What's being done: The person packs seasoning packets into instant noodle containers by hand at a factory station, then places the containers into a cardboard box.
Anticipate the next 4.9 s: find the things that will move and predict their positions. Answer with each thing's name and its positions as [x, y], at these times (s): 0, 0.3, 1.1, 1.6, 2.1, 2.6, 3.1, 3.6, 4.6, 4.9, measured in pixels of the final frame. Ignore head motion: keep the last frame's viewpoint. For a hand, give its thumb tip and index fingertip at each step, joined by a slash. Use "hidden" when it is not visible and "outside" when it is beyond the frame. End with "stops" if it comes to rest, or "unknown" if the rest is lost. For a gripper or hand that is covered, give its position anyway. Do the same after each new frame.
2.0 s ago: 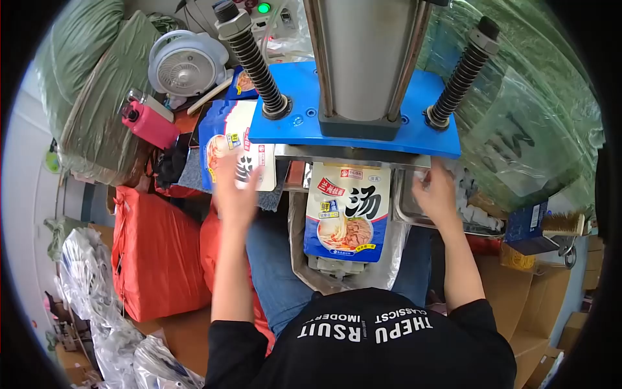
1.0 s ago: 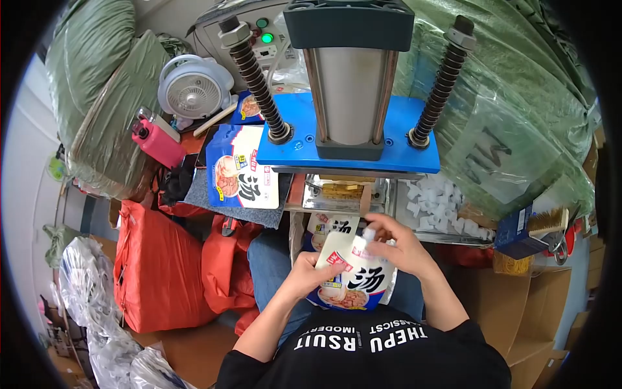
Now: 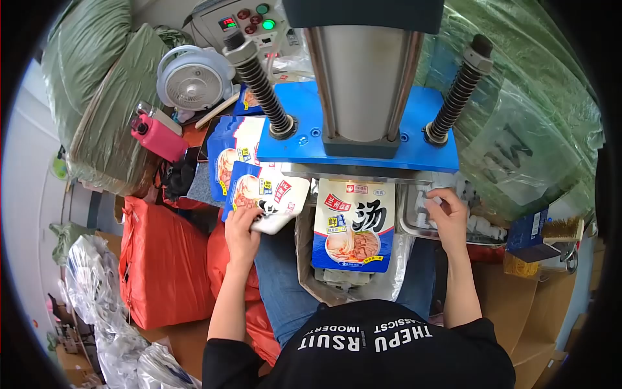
blue and white soup pouch: [265, 197] [320, 230] [355, 224] [347, 227] [347, 227] hidden hidden hidden hidden hidden
blue and white soup pouch: [234, 158] [234, 158] [234, 158] [270, 201] [343, 267] [353, 229] [346, 229] [346, 229] hidden hidden
blue and white soup pouch: hidden hidden hidden [246, 174] [246, 174] [246, 174] [269, 202] [345, 268] [353, 226] [353, 226]
blue and white soup pouch: hidden hidden hidden hidden hidden hidden [233, 160] [233, 160] [266, 197] [296, 227]
white plastic spout: [424, 200] [393, 235] hidden hidden hidden hidden hidden hidden hidden hidden
white plastic spout: hidden hidden hidden [428, 205] [375, 241] hidden hidden hidden hidden hidden
white plastic spout: hidden hidden hidden hidden hidden hidden [422, 204] [373, 243] hidden hidden
white plastic spout: hidden hidden hidden hidden hidden hidden hidden hidden [414, 209] [386, 233]
left hand: [255, 222]/[259, 211] [309, 250]/[305, 242] [339, 210]/[341, 206] [259, 220]/[261, 210] [337, 273]/[336, 268] [341, 208]/[343, 204] [263, 228]/[265, 211] [338, 272]/[336, 265] [255, 225]/[257, 211] [286, 247]/[288, 238]
right hand: [427, 202]/[429, 194] [396, 242]/[391, 230] [419, 216]/[421, 199] [426, 212]/[427, 202] [376, 252]/[371, 237] [417, 214]/[413, 200] [428, 207]/[426, 201] [378, 246]/[372, 240] [418, 214]/[415, 207] [396, 236]/[391, 225]

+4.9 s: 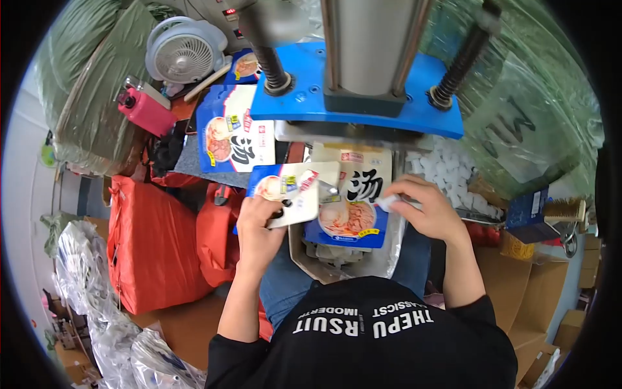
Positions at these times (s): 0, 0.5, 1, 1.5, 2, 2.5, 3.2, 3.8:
blue and white soup pouch: [290, 194] [346, 216] [349, 205] [349, 205] [349, 205] hidden hidden hidden
blue and white soup pouch: [237, 140] [237, 140] [237, 140] [250, 159] [358, 244] [351, 197] [348, 194] hidden
blue and white soup pouch: hidden hidden hidden [235, 140] [235, 140] [235, 140] [246, 168] [355, 239]
white plastic spout: [386, 202] [351, 157] hidden hidden hidden hidden hidden hidden
white plastic spout: hidden hidden [417, 173] [422, 190] [386, 209] hidden hidden hidden
white plastic spout: hidden hidden hidden hidden hidden [427, 170] [410, 182] [374, 192]
left hand: [279, 218]/[280, 208] [331, 196]/[333, 196] [290, 161]/[278, 147] [248, 184]/[249, 176] [350, 242]/[350, 237] [337, 171]/[339, 169] [247, 188]/[246, 181] [342, 232]/[342, 228]
right hand: [396, 206]/[390, 195] [407, 196]/[402, 177] [422, 181]/[416, 164] [427, 194]/[420, 178] [383, 220]/[381, 203] [426, 182]/[425, 168] [415, 185]/[408, 177] [383, 207]/[382, 172]

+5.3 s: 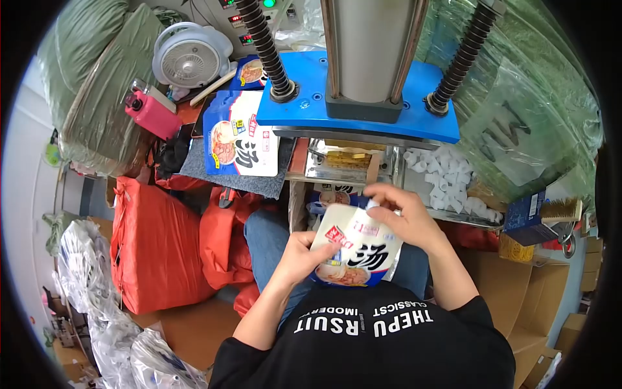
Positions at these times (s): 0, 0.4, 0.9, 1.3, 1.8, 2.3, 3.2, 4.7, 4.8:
blue and white soup pouch: [357, 248] [352, 200] [348, 197] [348, 197] hidden hidden hidden hidden hidden
blue and white soup pouch: [242, 145] [242, 145] [261, 173] [335, 226] [351, 199] [348, 199] hidden hidden hidden
blue and white soup pouch: hidden hidden [242, 144] [242, 144] [242, 144] [259, 173] [348, 206] stops
blue and white soup pouch: hidden hidden hidden hidden hidden [235, 133] [235, 133] [264, 162] [260, 157]
white plastic spout: [372, 205] [367, 191] [361, 173] [355, 157] hidden hidden hidden hidden hidden
white plastic spout: hidden hidden [417, 172] [364, 207] hidden hidden hidden hidden hidden
white plastic spout: hidden hidden hidden hidden hidden [419, 171] [352, 153] hidden hidden
left hand: [337, 248]/[337, 246] [335, 183]/[337, 180] [248, 198]/[252, 185] [322, 244]/[318, 236] [333, 185]/[335, 180] [257, 208]/[257, 184] [337, 192]/[338, 187] [255, 181]/[255, 173] [252, 173]/[248, 169]
right hand: [372, 213]/[368, 196] [413, 167]/[416, 157] [422, 171]/[421, 164] [371, 219]/[365, 198] [420, 175]/[421, 158] [418, 172]/[418, 165] [418, 191]/[419, 169] [413, 190]/[411, 175] [418, 177]/[415, 162]

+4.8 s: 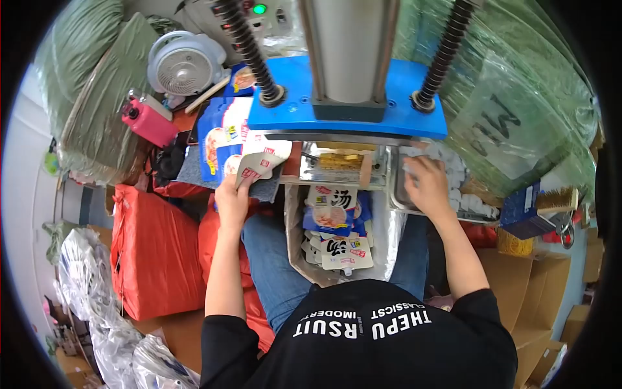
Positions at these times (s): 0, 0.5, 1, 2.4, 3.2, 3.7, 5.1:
blue and white soup pouch: [253, 161] [337, 234] [341, 199] [344, 215] hidden hidden hidden
blue and white soup pouch: [223, 139] [223, 139] [223, 139] [311, 182] [351, 241] [338, 198] hidden
blue and white soup pouch: hidden hidden hidden [235, 149] [235, 149] [235, 149] [345, 201]
white plastic spout: hidden hidden hidden [409, 200] [372, 194] hidden hidden
left hand: [247, 177]/[243, 174] [325, 243]/[321, 237] [329, 184]/[331, 181] [293, 220]/[292, 209] [344, 238]/[344, 234] [324, 189]/[319, 187] [332, 178]/[333, 176]
right hand: [411, 176]/[407, 160] [371, 223]/[364, 216] [380, 259]/[377, 258] [418, 193]/[410, 188] [388, 204]/[395, 172] [423, 196]/[423, 187] [420, 186]/[419, 168]

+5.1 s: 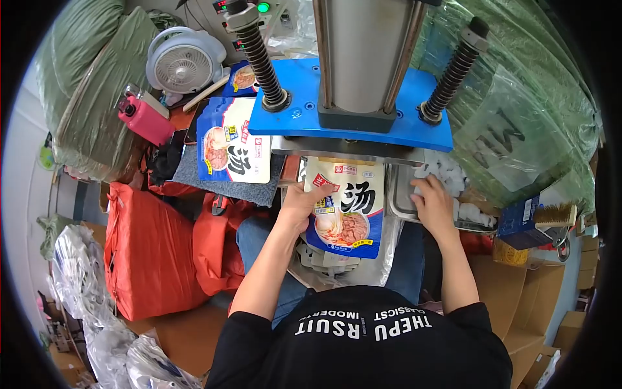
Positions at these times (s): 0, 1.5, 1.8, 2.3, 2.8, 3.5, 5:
blue and white soup pouch: [234, 151] [353, 254] [343, 209] [344, 206] [344, 206] hidden hidden
blue and white soup pouch: hidden [233, 152] [233, 152] [237, 158] [281, 207] [344, 206] [356, 226]
blue and white soup pouch: hidden hidden hidden hidden [234, 151] [234, 151] [309, 220]
white plastic spout: hidden hidden hidden [416, 180] [387, 220] hidden hidden
left hand: [331, 184]/[333, 182] [343, 249]/[342, 247] [328, 195]/[329, 193] [258, 199]/[250, 174] [287, 230]/[285, 221] [328, 188]/[330, 186] [306, 244]/[308, 233]
right hand: [420, 195]/[419, 177] [375, 226]/[370, 213] [421, 175]/[422, 158] [415, 179]/[419, 167] [389, 224]/[388, 212] [416, 201]/[416, 186] [385, 240]/[382, 227]

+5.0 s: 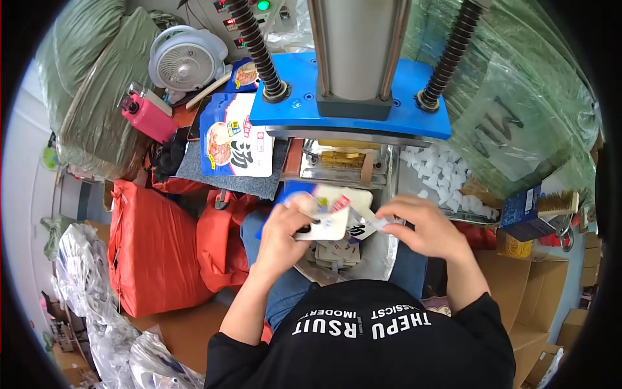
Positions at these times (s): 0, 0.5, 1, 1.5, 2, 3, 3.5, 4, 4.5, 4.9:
blue and white soup pouch: [311, 211] [345, 217] [343, 198] [343, 198] hidden hidden hidden hidden hidden hidden
blue and white soup pouch: [237, 145] [237, 145] [237, 145] [267, 183] [349, 235] [343, 198] hidden hidden hidden hidden
blue and white soup pouch: hidden hidden hidden [234, 143] [234, 143] [256, 176] [348, 237] [343, 199] [343, 199] hidden
blue and white soup pouch: hidden hidden hidden hidden hidden [231, 141] [231, 141] [231, 141] [229, 172] [336, 243]
white plastic spout: [380, 224] [348, 163] hidden hidden hidden hidden hidden hidden hidden hidden
white plastic spout: hidden hidden [420, 170] [395, 198] [361, 185] hidden hidden hidden hidden hidden
white plastic spout: hidden hidden hidden hidden hidden [410, 184] [363, 193] hidden hidden hidden
white plastic spout: hidden hidden hidden hidden hidden hidden hidden hidden [419, 170] [373, 208]
left hand: [308, 235]/[310, 224] [331, 204]/[331, 200] [259, 151]/[239, 131] [265, 201]/[263, 191] [338, 226]/[339, 221] [259, 190]/[253, 187] [337, 230]/[339, 227] [279, 158]/[266, 146] [255, 190]/[253, 184] [337, 235]/[336, 232]
right hand: [387, 229]/[384, 217] [407, 200]/[404, 184] [422, 180]/[421, 169] [400, 197]/[398, 190] [386, 204]/[384, 176] [415, 184]/[409, 175] [372, 209]/[370, 188] [418, 176]/[417, 167] [420, 173]/[422, 165] [376, 213]/[374, 204]

